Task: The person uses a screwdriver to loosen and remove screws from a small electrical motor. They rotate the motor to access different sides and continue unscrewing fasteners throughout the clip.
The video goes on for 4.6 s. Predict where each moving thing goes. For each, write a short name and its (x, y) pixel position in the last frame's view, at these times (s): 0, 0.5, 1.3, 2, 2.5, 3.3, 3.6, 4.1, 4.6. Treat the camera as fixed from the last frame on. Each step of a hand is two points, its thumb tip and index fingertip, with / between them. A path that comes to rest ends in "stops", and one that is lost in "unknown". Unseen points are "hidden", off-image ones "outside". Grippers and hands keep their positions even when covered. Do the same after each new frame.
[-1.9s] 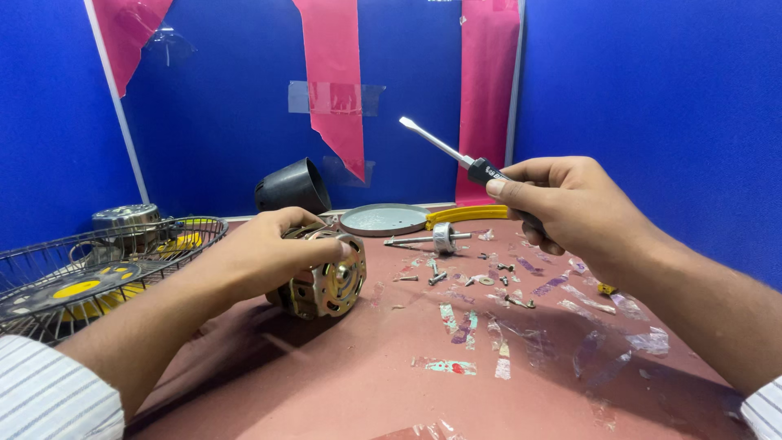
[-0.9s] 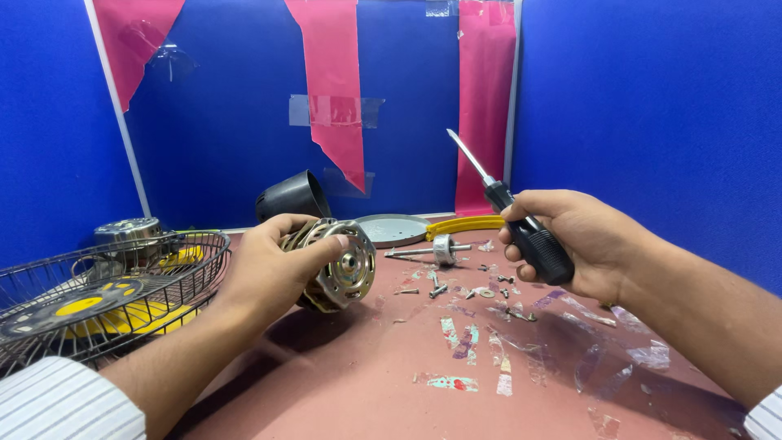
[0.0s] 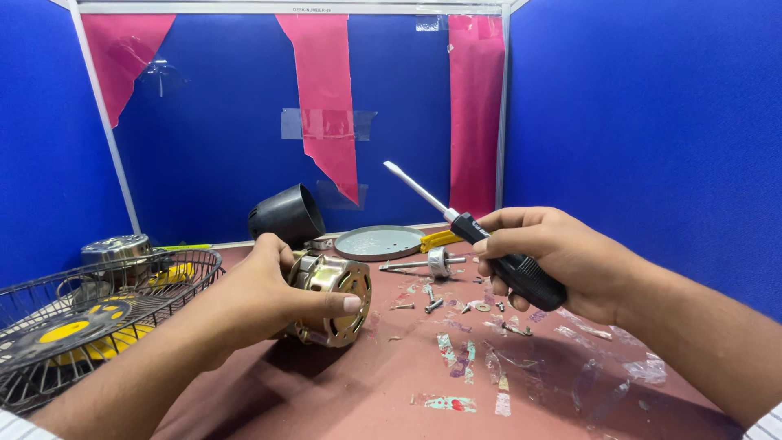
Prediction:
black-handled flathead screwdriver: (470, 230) (460, 241) (439, 241) (479, 231) (421, 262) (428, 237) (409, 217) (391, 244) (414, 212)
brass-colored electric motor: (328, 301) (312, 313) (316, 296) (318, 307) (318, 310) (312, 312) stops
left hand: (352, 306)/(296, 270) (342, 311)/(302, 257) (309, 263)/(317, 276) (304, 250)/(341, 287) (303, 251)/(339, 285) (292, 263)/(298, 299) (363, 257)/(337, 221) (353, 259)/(355, 247) (343, 239)/(346, 236)
right hand: (476, 241)/(467, 242) (469, 254)/(457, 251) (455, 265)/(448, 242) (473, 261)/(474, 260) (432, 292)/(436, 287) (424, 260)/(419, 262) (396, 241)/(387, 245) (369, 253)/(371, 267) (401, 259)/(394, 252)

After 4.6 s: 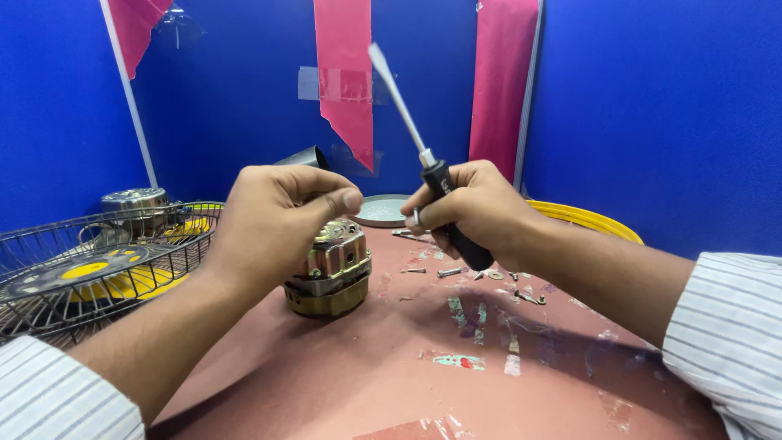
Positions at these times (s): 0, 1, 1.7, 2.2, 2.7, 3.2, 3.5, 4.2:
black-handled flathead screwdriver: (434, 172) (444, 199) (348, 171) (336, 183) (348, 171) (410, 138) (444, 207) (441, 206)
small metal screw: (417, 218) hidden (351, 218) (348, 219) (345, 220) (345, 218) (345, 214) (308, 147)
left hand: (360, 193)/(363, 191) (365, 182)/(315, 152) (351, 280)/(332, 233) (353, 280)/(330, 225) (350, 280)/(330, 235) (351, 251)/(327, 220) (347, 195)/(344, 192) (321, 158)/(322, 157)
right hand: (417, 220)/(410, 213) (423, 221)/(428, 234) (352, 208)/(374, 221) (354, 215)/(378, 222) (340, 213)/(353, 207) (421, 164)/(405, 152) (438, 219)/(431, 220) (422, 221)/(426, 227)

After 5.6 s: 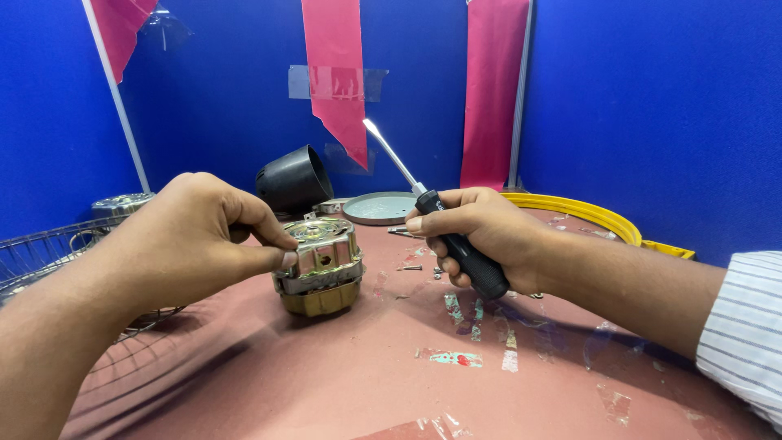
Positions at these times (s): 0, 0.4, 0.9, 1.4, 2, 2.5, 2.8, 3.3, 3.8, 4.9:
black-handled flathead screwdriver: (431, 205) (431, 207) (433, 208) (428, 215) (425, 219) (424, 223) (422, 226) (420, 231) (418, 235) (413, 239)
brass-colored electric motor: (318, 268) (318, 268) (322, 263) (343, 251) (345, 250) (345, 250) (345, 254) (341, 256) stops
left hand: (275, 262)/(282, 257) (273, 277)/(272, 275) (301, 296)/(277, 287) (355, 260)/(340, 251) (347, 254)/(345, 234) (362, 309)/(350, 187) (350, 300)/(352, 207) (339, 213)/(320, 206) (330, 219)/(330, 238) (348, 247)/(327, 219)
right hand: (410, 226)/(419, 232) (410, 227)/(417, 232) (413, 229)/(414, 229) (411, 236)/(418, 238) (409, 243)/(412, 243) (410, 246)/(409, 244) (409, 249)/(410, 250) (409, 254)/(414, 253) (406, 257)/(411, 257) (389, 251)/(382, 264)

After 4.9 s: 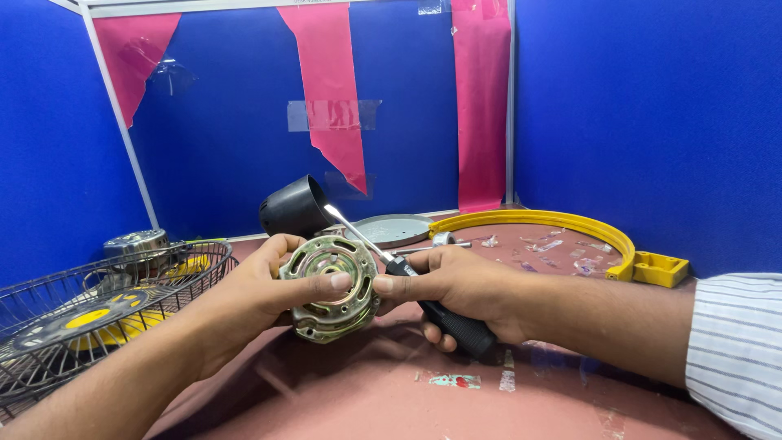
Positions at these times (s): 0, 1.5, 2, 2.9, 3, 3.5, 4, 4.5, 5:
black-handled flathead screwdriver: (402, 271) (397, 280) (397, 279) (398, 278) (398, 277) (424, 205) (392, 227) (404, 225) (398, 241)
brass-colored electric motor: (331, 287) (340, 308) (341, 307) (342, 308) (341, 309) (340, 298) (329, 288) (332, 291) (322, 290)
left hand: (340, 283)/(322, 253) (346, 334)/(345, 251) (348, 335)/(345, 261) (343, 304)/(344, 260) (341, 306)/(342, 260) (342, 288)/(344, 254) (345, 280)/(323, 246) (342, 303)/(337, 245) (332, 269)/(328, 263)
right hand: (379, 285)/(375, 296) (391, 337)/(374, 298) (391, 334)/(373, 296) (390, 334)/(373, 295) (393, 331)/(373, 291) (443, 216)/(410, 214) (425, 244)/(391, 209) (444, 234)/(416, 205) (445, 249)/(427, 230)

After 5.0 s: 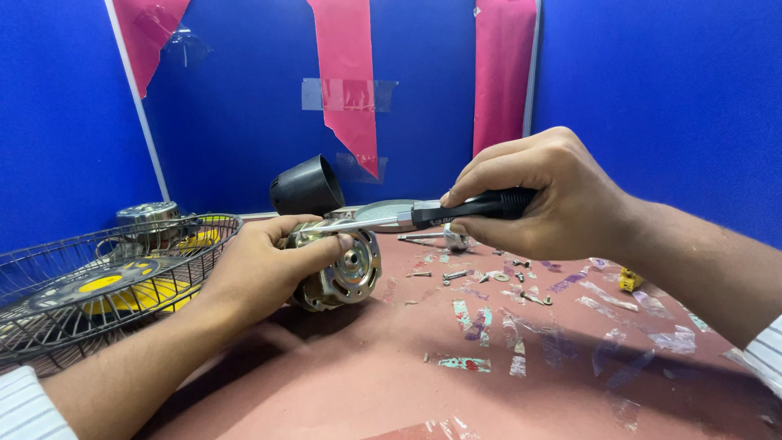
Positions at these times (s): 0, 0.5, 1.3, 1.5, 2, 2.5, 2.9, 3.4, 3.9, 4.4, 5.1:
black-handled flathead screwdriver: (419, 215) (419, 216) (415, 204) (420, 216) (421, 215) (418, 220) (417, 222) (419, 199) (424, 210) (427, 205) (423, 228)
right hand: (469, 226)/(451, 205) (469, 226)/(450, 207) (468, 213)/(447, 210) (475, 223)/(444, 207) (473, 229)/(443, 207) (477, 231)/(441, 212) (479, 231)/(440, 212) (495, 191)/(449, 210) (482, 213)/(448, 210) (480, 222)/(457, 193) (475, 242)/(447, 219)

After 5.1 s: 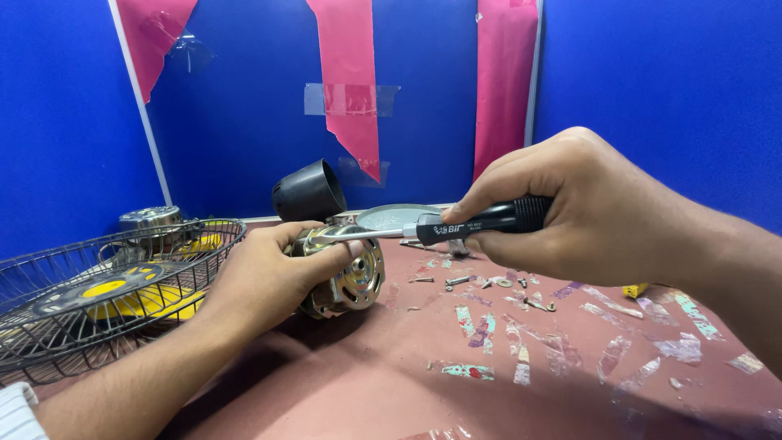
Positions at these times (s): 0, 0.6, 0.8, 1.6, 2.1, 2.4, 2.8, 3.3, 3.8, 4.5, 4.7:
black-handled flathead screwdriver: (425, 230) (423, 230) (420, 231) (416, 235) (419, 239) (419, 253) (418, 247) (428, 233) (429, 227) (425, 236) (425, 238)
left hand: (362, 247)/(335, 248) (356, 246)/(336, 250) (355, 245)/(336, 242) (343, 248)/(326, 231) (348, 257)/(318, 214) (367, 273)/(326, 214) (357, 269)/(330, 214) (348, 244)/(308, 212) (318, 240)/(302, 244) (304, 237)/(307, 237) (305, 240)/(310, 240)
right hand: (479, 244)/(450, 221) (484, 247)/(452, 228) (473, 245)/(443, 227) (473, 252)/(433, 227) (470, 255)/(433, 232) (474, 266)/(432, 246) (481, 265)/(444, 241) (471, 250)/(447, 223) (475, 247)/(445, 217) (476, 255)/(449, 231) (478, 256)/(446, 227)

